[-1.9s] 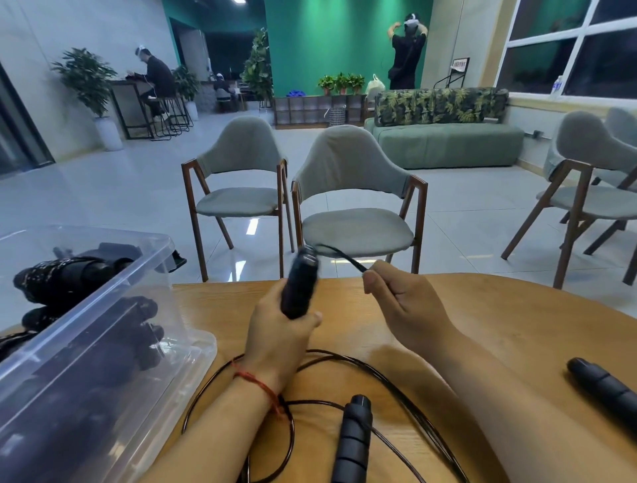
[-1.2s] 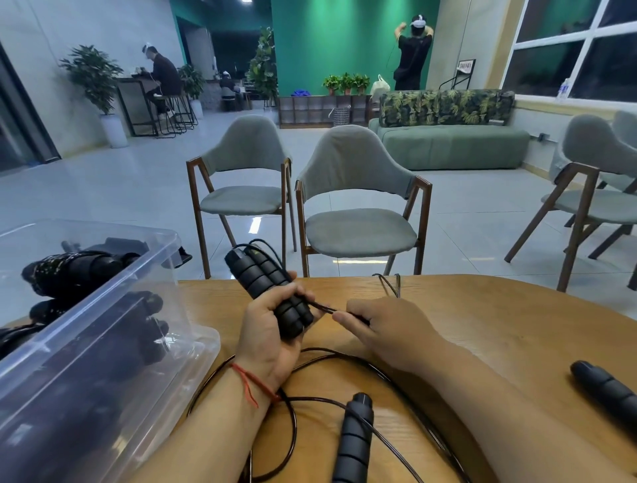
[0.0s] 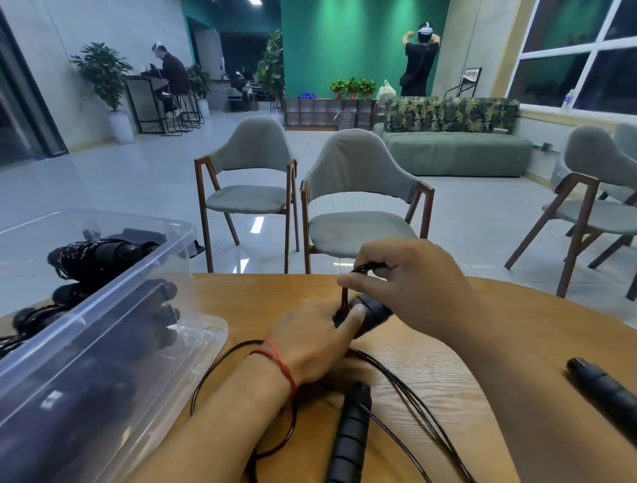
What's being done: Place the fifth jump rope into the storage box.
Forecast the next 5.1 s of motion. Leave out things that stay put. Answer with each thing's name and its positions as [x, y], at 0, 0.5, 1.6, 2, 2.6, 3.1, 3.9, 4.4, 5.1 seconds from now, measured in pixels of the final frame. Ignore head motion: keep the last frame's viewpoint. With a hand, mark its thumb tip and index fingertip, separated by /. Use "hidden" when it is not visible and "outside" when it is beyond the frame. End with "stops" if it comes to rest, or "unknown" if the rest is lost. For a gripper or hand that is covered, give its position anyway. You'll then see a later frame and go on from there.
black jump rope with foam handles: [356, 316] [372, 342] [295, 282] [340, 312] [370, 342] [374, 347] [284, 268] [311, 277] [345, 315]
left hand: [365, 303]/[355, 320] [358, 329]/[374, 290] [276, 265]/[282, 277] [326, 281]/[329, 303] [390, 371]/[372, 306] [390, 377]/[369, 290] [287, 257]/[292, 272] [321, 276]/[312, 281] [362, 320]/[354, 291]
right hand: [341, 276]/[363, 283] [367, 287]/[373, 299] [333, 325]/[344, 332] [344, 299]/[353, 300] [355, 300]/[366, 305] [353, 309]/[369, 321] [349, 305]/[354, 311] [349, 302]/[357, 303] [349, 304]/[363, 296]

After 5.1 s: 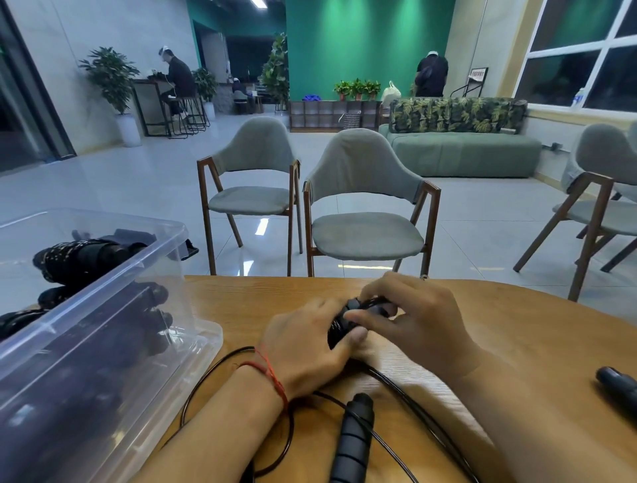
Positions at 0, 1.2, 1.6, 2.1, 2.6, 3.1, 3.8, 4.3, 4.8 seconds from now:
black jump rope with foam handles: [346, 322] [313, 284] [292, 277] [286, 269] [338, 296] [374, 341] [373, 342] [324, 285] [287, 283]
left hand: [364, 328]/[356, 295] [293, 270]/[322, 276] [271, 261]/[308, 265] [277, 260]/[288, 273] [352, 300]/[345, 272] [392, 376]/[373, 295] [382, 368]/[382, 302] [320, 288]/[327, 283] [269, 270]/[308, 279]
right hand: [350, 311]/[366, 301] [351, 310]/[343, 296] [349, 311]/[352, 319] [370, 290]/[385, 307] [364, 272]/[366, 274] [365, 299]/[377, 301] [374, 317]/[378, 326] [359, 301]/[353, 317] [354, 308]/[357, 317]

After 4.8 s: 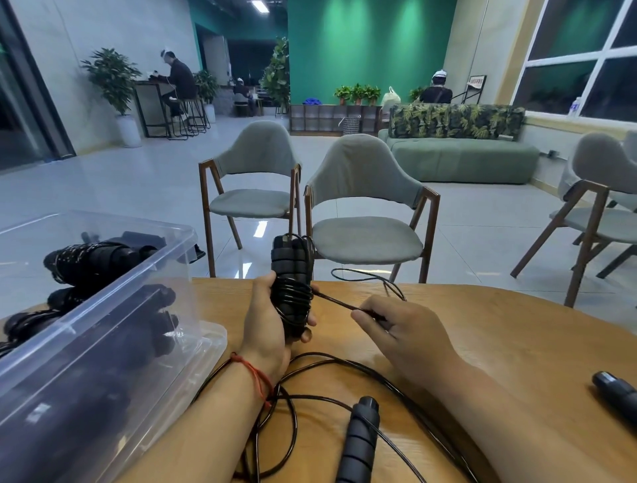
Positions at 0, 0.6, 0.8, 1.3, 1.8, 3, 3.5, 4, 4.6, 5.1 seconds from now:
black jump rope with foam handles: [292, 287] [326, 290] [344, 303] [361, 346] [377, 353] [325, 288] [343, 322] [373, 360] [363, 325] [328, 295]
left hand: [274, 274]/[312, 283] [333, 290]/[325, 283] [354, 309]/[350, 279] [379, 356]/[375, 322] [384, 369]/[382, 291] [335, 290]/[326, 275] [368, 327]/[351, 306] [388, 379]/[394, 324] [369, 333]/[364, 279] [319, 283]/[336, 275]
right hand: [357, 312]/[359, 320] [358, 292]/[364, 296] [359, 293]/[368, 300] [359, 326]/[369, 318] [373, 320]/[383, 321] [353, 307]/[357, 307] [355, 327]/[370, 317] [370, 328]/[387, 331] [354, 311]/[365, 316] [361, 299]/[348, 285]

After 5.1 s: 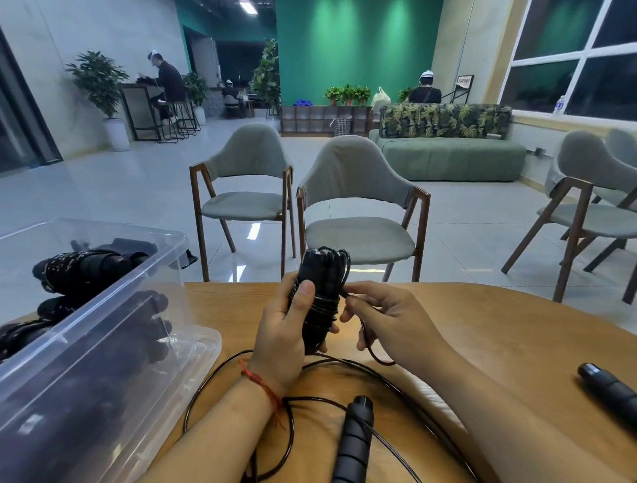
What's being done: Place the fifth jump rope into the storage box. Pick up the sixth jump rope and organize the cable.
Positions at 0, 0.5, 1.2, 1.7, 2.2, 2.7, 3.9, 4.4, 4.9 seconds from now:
black jump rope with foam handles: [320, 297] [313, 295] [305, 282] [343, 317] [344, 336] [359, 346] [252, 133] outside outside
left hand: [311, 285]/[328, 276] [304, 277]/[315, 276] [310, 281]/[307, 268] [363, 325]/[354, 294] [366, 336]/[362, 309] [371, 356]/[354, 308] [272, 186]/[211, 99] outside outside
right hand: [353, 299]/[340, 286] [347, 311]/[345, 300] [339, 294]/[336, 302] [342, 301]/[339, 297] [335, 312]/[357, 295] [342, 353]/[340, 348] [247, 181]/[255, 102] outside outside

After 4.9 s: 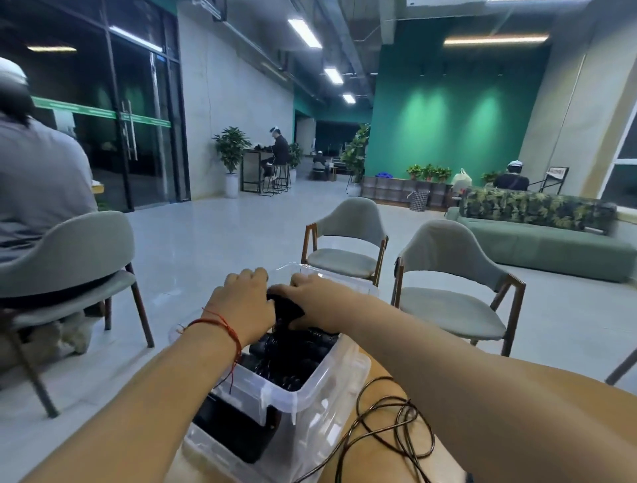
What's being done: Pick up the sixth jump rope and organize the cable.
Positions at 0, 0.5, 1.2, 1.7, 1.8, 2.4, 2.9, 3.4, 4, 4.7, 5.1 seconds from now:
black jump rope with foam handles: [285, 309] [284, 322] [293, 327] [297, 313] [301, 315] [299, 312] [325, 300] [296, 322] stops
black jump rope with foam handles: [398, 428] [398, 428] [398, 428] [398, 428] [398, 428] [398, 428] [398, 428] [398, 428] [398, 428] outside outside
left hand: [269, 295]/[264, 278] [270, 327]/[268, 317] [269, 334]/[288, 307] [288, 317]/[290, 306] [291, 322]/[293, 311] [289, 319]/[291, 301] [324, 305]/[322, 292] [473, 396]/[466, 391] [368, 439]/[367, 427] [492, 344]/[489, 331] [503, 407]/[511, 405]
right hand: [290, 323]/[271, 283] [290, 319]/[276, 292] [300, 331]/[289, 311] [321, 322]/[297, 295] [327, 324]/[304, 298] [312, 322]/[306, 294] [340, 313]/[337, 287] [505, 375]/[496, 363] outside/[515, 451] [534, 317]/[520, 307] [535, 336]/[504, 307]

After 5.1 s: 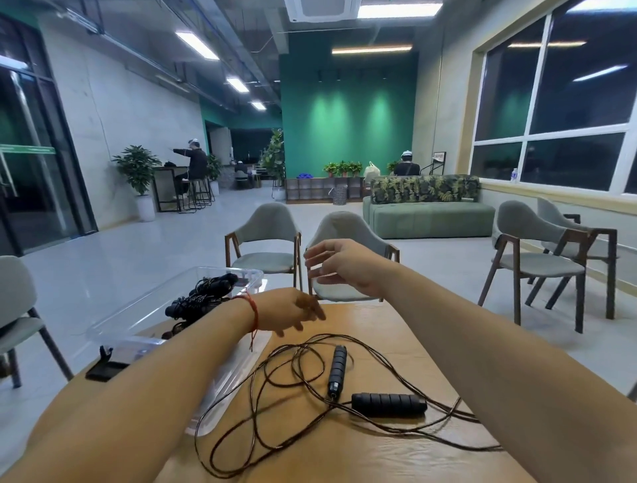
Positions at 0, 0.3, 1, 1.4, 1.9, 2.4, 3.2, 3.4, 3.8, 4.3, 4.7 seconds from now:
black jump rope with foam handles: [338, 380] [338, 380] [364, 400] [345, 392] [344, 389] [354, 324] [375, 178] [369, 219] [341, 237] [363, 204] [354, 241]
left hand: [314, 318]/[323, 317] [290, 368]/[284, 366] [350, 416]/[381, 394] [310, 382]/[313, 386] [324, 376]/[330, 363] [308, 349]/[317, 348] [324, 285]/[329, 293] [313, 251]/[320, 265] [322, 253]/[325, 249] [313, 266]/[321, 289] [296, 206]/[308, 219]
right hand: [325, 274]/[310, 262] [321, 302]/[307, 291] [317, 316]/[304, 313] [364, 377]/[340, 363] [370, 401]/[337, 364] [371, 332]/[366, 314] [349, 161]/[361, 171] [341, 199]/[348, 211] [313, 228]/[316, 234] [342, 188]/[347, 190] [330, 235]/[336, 235]

